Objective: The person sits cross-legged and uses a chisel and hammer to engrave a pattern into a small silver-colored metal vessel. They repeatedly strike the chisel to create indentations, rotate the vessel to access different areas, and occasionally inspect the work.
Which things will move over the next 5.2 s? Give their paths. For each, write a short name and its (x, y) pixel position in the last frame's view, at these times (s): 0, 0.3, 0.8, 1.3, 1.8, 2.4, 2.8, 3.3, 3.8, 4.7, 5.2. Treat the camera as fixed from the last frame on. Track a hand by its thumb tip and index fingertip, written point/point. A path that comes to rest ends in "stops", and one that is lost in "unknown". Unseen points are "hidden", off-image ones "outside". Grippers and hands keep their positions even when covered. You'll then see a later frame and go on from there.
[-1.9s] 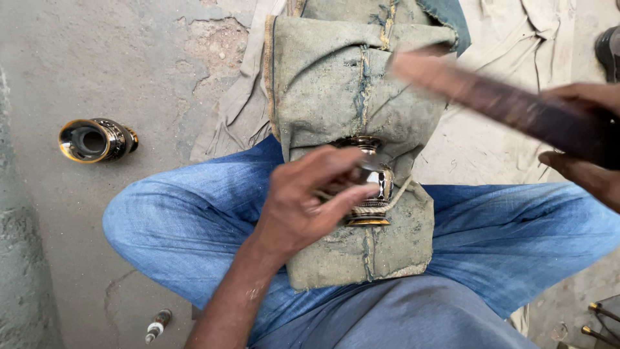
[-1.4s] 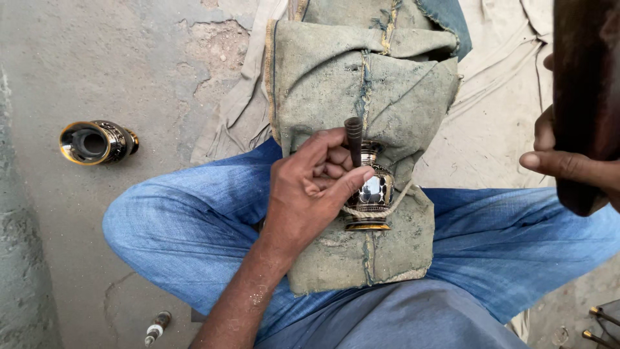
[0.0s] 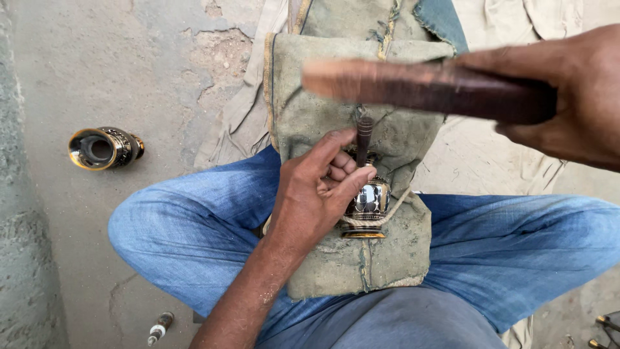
dark metal chisel: (363, 142) (366, 143) (368, 141) (361, 133) (386, 129) (382, 128) (383, 127) (383, 128) stops
wooden striking stick: (436, 89) (427, 54) (470, 46) (443, 56) (509, 61) (495, 59) (456, 78) (463, 77) (457, 87) (533, 48) (504, 93)
left hand: (370, 175)/(358, 135) (371, 175)/(361, 135) (372, 175)/(364, 131) (369, 169)/(357, 123) (385, 164)/(382, 128) (383, 162)/(378, 122) (383, 161)/(381, 122) (382, 161)/(379, 124) (381, 163)/(379, 124) stops
right hand: (498, 119)/(460, 70) (467, 112)/(443, 39) (477, 112)/(464, 40) (471, 123)/(456, 59) (526, 126)/(523, 61) (505, 121)/(486, 66) (484, 122)/(461, 63) (479, 120)/(457, 61) (491, 127)/(463, 71) (525, 127)/(531, 94) (497, 129)/(482, 66)

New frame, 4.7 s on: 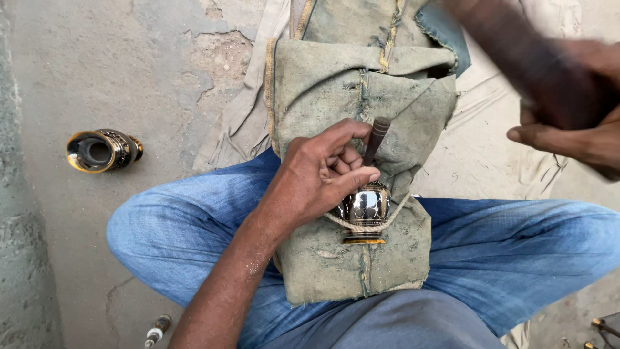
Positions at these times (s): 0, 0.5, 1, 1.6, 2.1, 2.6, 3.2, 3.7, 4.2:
dark metal chisel: (375, 142) (373, 143) (371, 140) (372, 150) (408, 143) (413, 141) (410, 137) (406, 137) (404, 137)
wooden striking stick: (528, 58) (497, 105) (513, 97) (495, 120) (536, 111) (530, 93) (588, 98) (588, 90) (575, 91)
left hand: (375, 176)/(373, 139) (373, 179)/(370, 139) (371, 175)/(368, 134) (372, 181)/(372, 135) (403, 179)/(403, 144) (408, 177)/(409, 139) (404, 172)/(407, 132) (399, 172)/(402, 130) (396, 175)/(401, 131)
right hand: (519, 137)/(525, 104) (490, 140)/(475, 77) (525, 138)/(530, 74) (514, 150)/(520, 85) (527, 176)/(523, 119) (541, 161)/(544, 116) (538, 157)/(549, 122) (537, 153)/(546, 109) (532, 158)/(538, 93)

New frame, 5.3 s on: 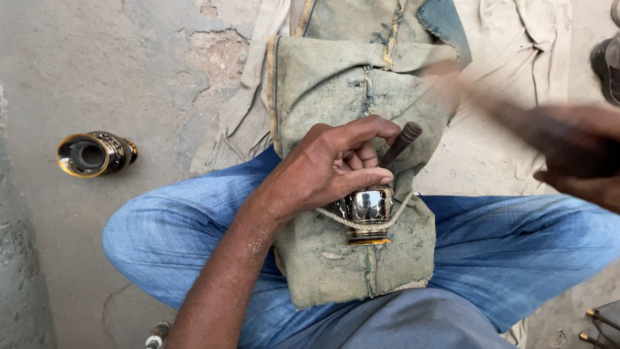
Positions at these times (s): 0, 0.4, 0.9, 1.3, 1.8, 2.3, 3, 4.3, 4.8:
dark metal chisel: (399, 145) (397, 149) (415, 147) (420, 147) (420, 148) (407, 161) (384, 240) (417, 131) (427, 125)
wooden striking stick: (523, 124) (570, 86) (527, 122) (522, 135) (576, 115) (524, 148) (484, 201) (557, 118) (512, 98)
left hand: (388, 183)/(397, 138) (387, 185)/(399, 138) (406, 181)/(410, 146) (410, 182)/(417, 144) (408, 183)/(421, 141) (403, 197)/(401, 165) (402, 278)/(404, 201) (428, 164)/(422, 124) (429, 162)/(428, 116)
right hand: (520, 174)/(523, 118) (524, 176)/(527, 120) (546, 175)/(548, 118) (544, 176)/(549, 120) (533, 187)/(546, 158) (508, 201)/(521, 159) (466, 194)/(469, 190) (509, 189)/(516, 151) (545, 153)/(541, 117)

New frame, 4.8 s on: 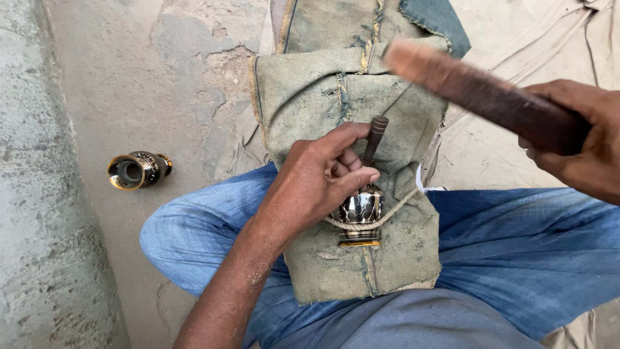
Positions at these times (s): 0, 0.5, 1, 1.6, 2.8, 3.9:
dark metal chisel: (373, 142) (376, 143) (374, 146) (374, 149) (361, 149) (352, 151)
wooden striking stick: (489, 97) (488, 97) (497, 98) (488, 118) (511, 70) (502, 77)
left hand: (376, 177)/(375, 132) (373, 180)/(374, 134) (374, 181)/(374, 135) (372, 184)/(374, 140) (359, 187)/(361, 137) (347, 186)/(350, 140)
right hand: (532, 153)/(520, 115) (542, 140)/(517, 110) (546, 144)/(521, 105) (539, 139)/(529, 112) (548, 145)/(523, 106) (540, 145)/(534, 113)

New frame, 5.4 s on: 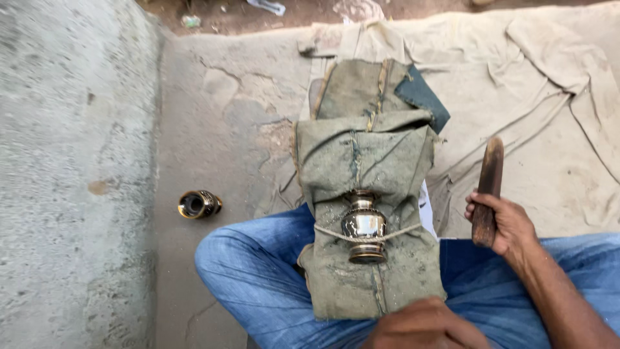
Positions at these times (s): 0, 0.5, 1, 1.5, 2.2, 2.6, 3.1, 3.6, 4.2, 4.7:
dark metal chisel: hidden hidden outside (335, 227) (330, 188) (336, 185) (345, 179) (326, 172) (327, 164) (338, 164)
wooden striking stick: (488, 192) (485, 192) (500, 197) (488, 190) (478, 188) (477, 188) (490, 160) (435, 109) (363, 93) (387, 103)
left hand: (460, 344)/outside outside/(466, 345) outside (352, 241)/(346, 225) (343, 203)/(334, 185) (350, 202)/(341, 183) (353, 198)/(346, 174) (338, 188)/(328, 167) (341, 184)/(330, 163) (348, 185)/(338, 161)
right hand: (470, 189)/(469, 190) (463, 186)/(461, 188) (479, 192)/(478, 194) (476, 193)/(474, 193) (464, 191)/(464, 192) (463, 192)/(464, 193) (471, 191)/(486, 172) (449, 155)/(441, 113) (444, 101)/(396, 84) (452, 129)/(411, 107)

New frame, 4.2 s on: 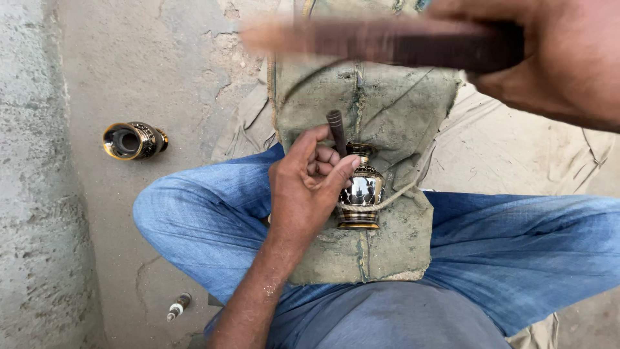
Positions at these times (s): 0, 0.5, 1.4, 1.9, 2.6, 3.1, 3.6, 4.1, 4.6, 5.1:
dark metal chisel: (338, 136) (353, 138) (364, 148) (370, 160) (384, 189) (306, 151) (367, 148) (380, 141) (384, 136) (385, 136)
wooden striking stick: (397, 43) (423, 61) (465, 125) (480, 125) (518, 132) (537, 166) (562, 150) (494, 95) (549, 86) (489, 113)
left hand: (354, 163)/(341, 134) (363, 165)/(353, 134) (369, 178)/(362, 143) (373, 190)/(367, 152) (379, 215)/(382, 175) (326, 177)/(314, 144) (375, 177)/(366, 142) (382, 173)/(377, 133) (383, 168)/(378, 129) (385, 167)/(381, 128)
right hand: (502, 72)/(446, 38) (496, 108)/(454, 72) (513, 147)/(496, 100) (513, 165)/(505, 115) (507, 198)/(523, 182) (493, 205)/(505, 178) (498, 207)/(515, 179) (518, 146)/(515, 85) (512, 143)/(512, 89) (523, 142)/(518, 93)

